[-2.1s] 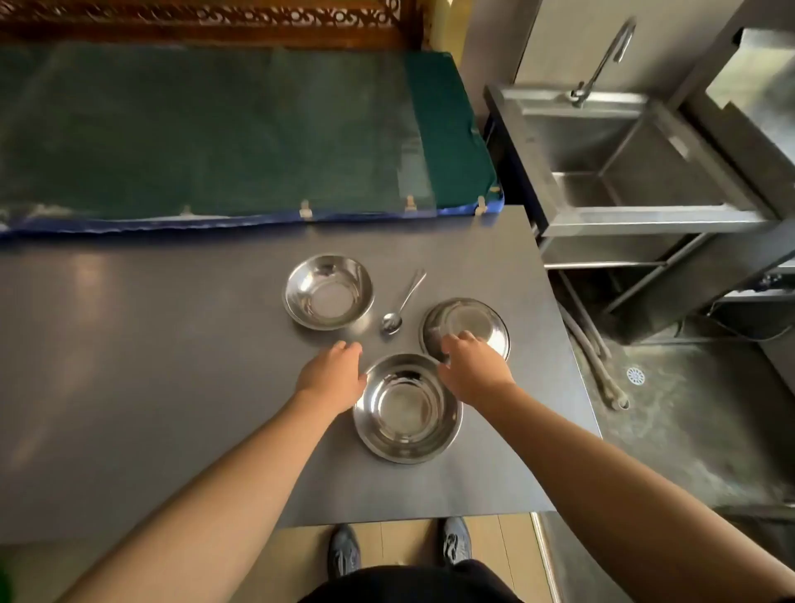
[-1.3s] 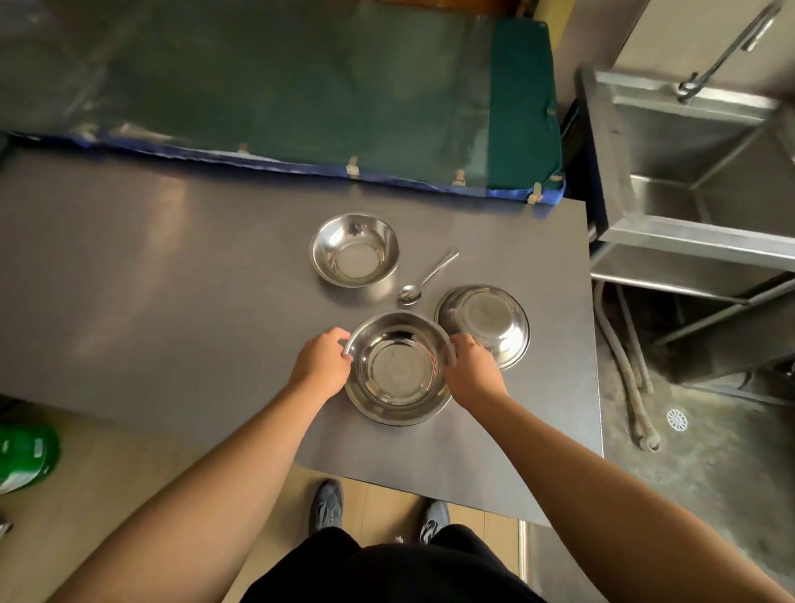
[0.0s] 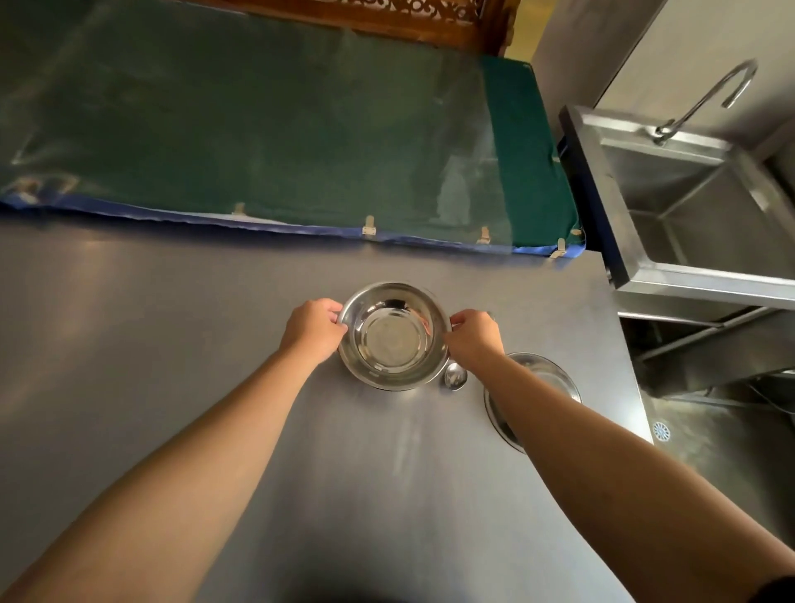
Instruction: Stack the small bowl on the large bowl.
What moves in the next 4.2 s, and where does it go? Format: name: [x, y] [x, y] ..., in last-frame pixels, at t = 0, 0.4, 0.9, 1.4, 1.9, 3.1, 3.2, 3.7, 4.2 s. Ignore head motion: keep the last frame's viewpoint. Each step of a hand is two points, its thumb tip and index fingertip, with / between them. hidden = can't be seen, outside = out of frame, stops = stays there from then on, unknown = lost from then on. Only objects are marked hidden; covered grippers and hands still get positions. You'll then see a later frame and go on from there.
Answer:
large steel bowl: [394, 336] [393, 329] [390, 336] [390, 380] [418, 443] [436, 439] stops
small steel bowl: [537, 395] [537, 395] [537, 395] [537, 395] [537, 395] [533, 405] [531, 404] [530, 403] [548, 378]
left hand: [338, 331]/[345, 316] [341, 323]/[346, 310] [341, 329]/[346, 317] [334, 377]/[336, 356] [356, 440]/[359, 418] [541, 408]/[492, 384] [540, 406]/[491, 387] [540, 407]/[485, 382] [534, 349]/[525, 369]
right hand: [454, 341]/[446, 333] [451, 334]/[447, 321] [444, 341]/[443, 327] [445, 376]/[444, 364] [468, 429]/[466, 414] [571, 408]/[585, 405] [569, 407]/[584, 406] [575, 404]/[577, 410] [605, 396]/[603, 401]

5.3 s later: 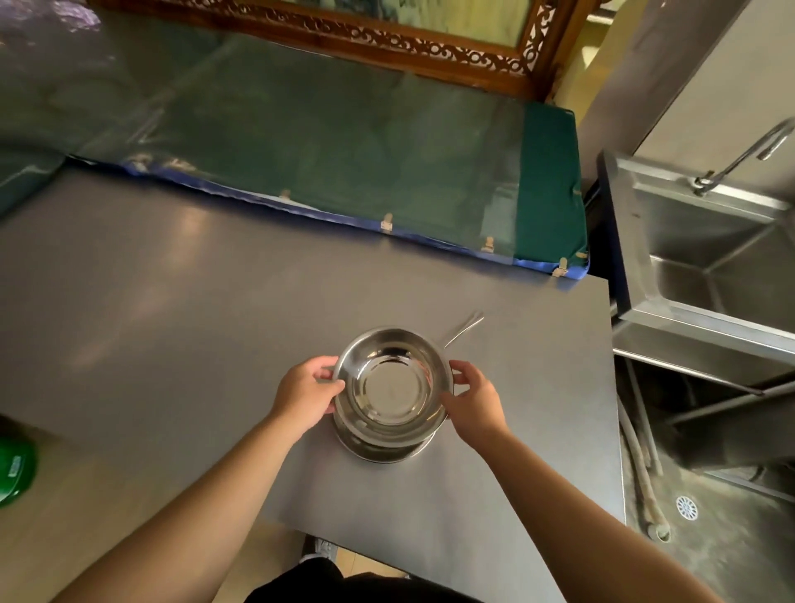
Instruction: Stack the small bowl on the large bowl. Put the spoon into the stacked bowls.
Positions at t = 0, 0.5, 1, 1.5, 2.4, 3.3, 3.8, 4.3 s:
small steel bowl: [393, 387] [385, 404] [377, 394] [376, 384] [380, 380] [395, 364] [398, 364] [410, 372]
steel spoon: [458, 332] [458, 332] [458, 332] [458, 332] [445, 329] [400, 379] stops
left hand: [340, 383]/[344, 361] [332, 407]/[338, 383] [327, 390]/[332, 365] [328, 376]/[326, 357] [337, 382]/[343, 364] [353, 370]/[360, 354] [357, 355]/[360, 337] [368, 349]/[370, 337]
right hand: [437, 385]/[442, 367] [430, 399]/[432, 386] [423, 404]/[425, 384] [450, 348]/[448, 331] [465, 336]/[461, 334] [409, 377]/[405, 375] [444, 373]/[459, 352] [449, 399]/[450, 384]

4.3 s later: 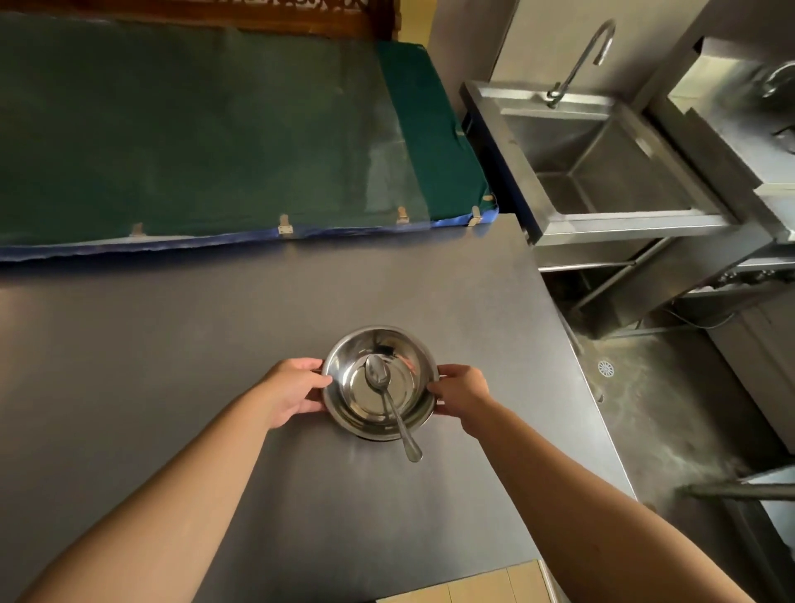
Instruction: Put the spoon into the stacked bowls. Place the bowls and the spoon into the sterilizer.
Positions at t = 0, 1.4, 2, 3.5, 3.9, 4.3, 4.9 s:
small steel bowl: [380, 382] outside hidden hidden hidden hidden hidden
left hand: [330, 382]/[323, 365] outside unknown
right hand: [433, 396]/[426, 379] outside unknown

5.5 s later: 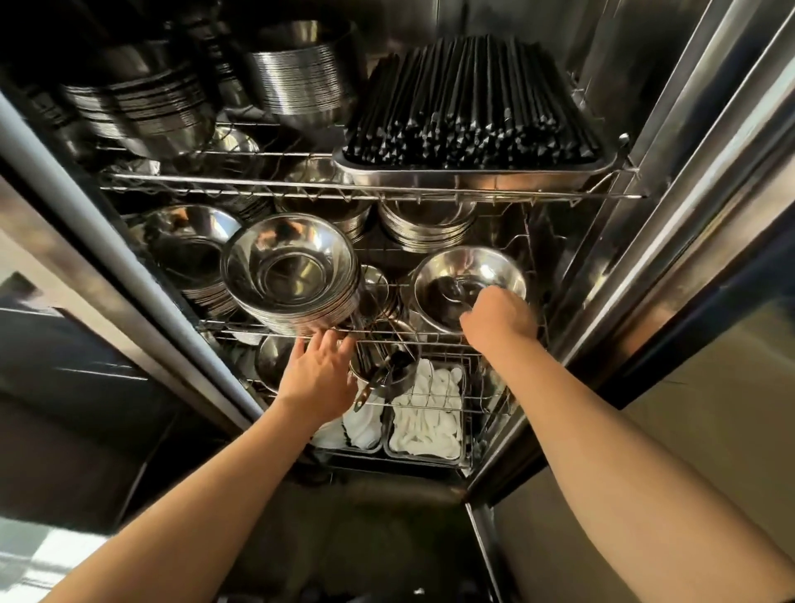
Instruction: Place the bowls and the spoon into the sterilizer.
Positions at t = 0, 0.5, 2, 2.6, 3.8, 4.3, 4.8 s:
small steel bowl: [467, 287] [467, 287] [467, 287] [467, 287] [446, 295] [421, 297] [420, 296]
steel spoon: [462, 293] [404, 386] [377, 374] hidden hidden hidden hidden
left hand: [358, 374]/[352, 328] [345, 379]/[349, 327] [357, 385]/[352, 322] [408, 344]/[401, 310] [426, 335]/[396, 283] [399, 334]/[373, 292] [408, 338]/[389, 289]
right hand: [471, 312]/[479, 317] [423, 402]/[428, 413] [401, 388]/[395, 378] [450, 340]/[454, 325] [439, 344]/[491, 290] [416, 344]/[461, 292] [413, 345]/[459, 277]

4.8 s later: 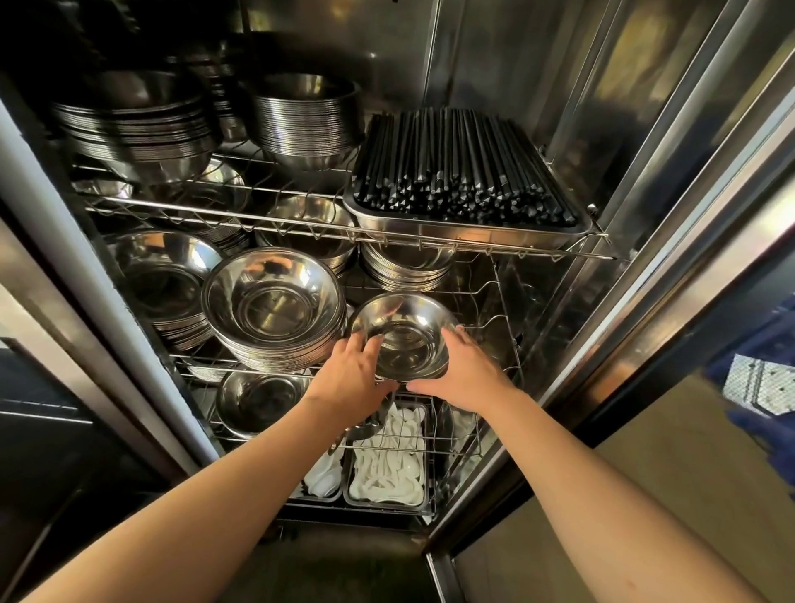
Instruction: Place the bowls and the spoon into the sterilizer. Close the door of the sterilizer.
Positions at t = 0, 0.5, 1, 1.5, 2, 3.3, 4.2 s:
glass sterilizer door with steel frame: [683, 454] [683, 454] [683, 454] [683, 454] [683, 454] outside [412, 371]
left hand: [396, 379]/[377, 329] [394, 380]/[379, 340] [376, 422]/[364, 392] outside/[504, 593] unknown
right hand: [403, 386]/[445, 319] [401, 386]/[435, 338] [441, 418]/[452, 394] outside unknown

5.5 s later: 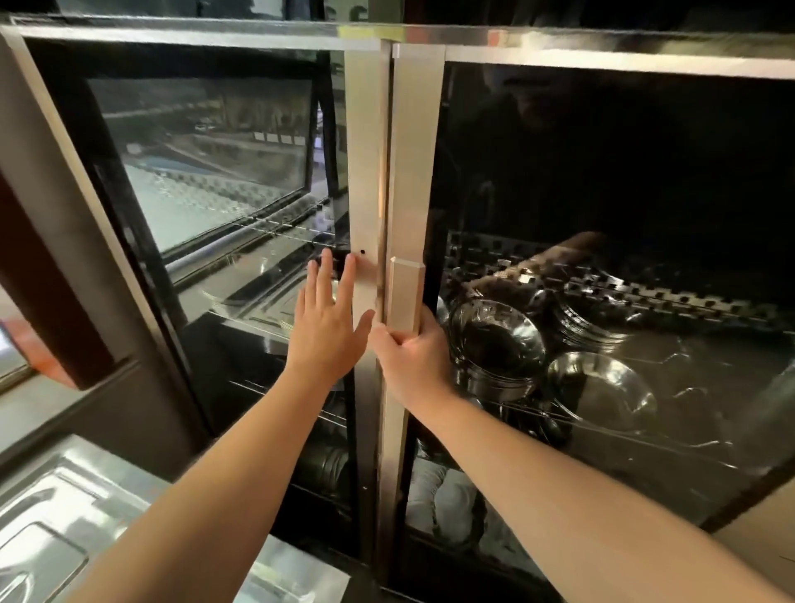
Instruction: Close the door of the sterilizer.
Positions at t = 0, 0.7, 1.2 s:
glass sterilizer door with steel frame: [590, 323] [570, 311] [601, 340]
left hand: [375, 316]/[347, 255] [375, 308]/[344, 262] [362, 306]/[346, 261]
right hand: [372, 327]/[376, 309] [385, 307]/[391, 289] [382, 307]/[395, 288]

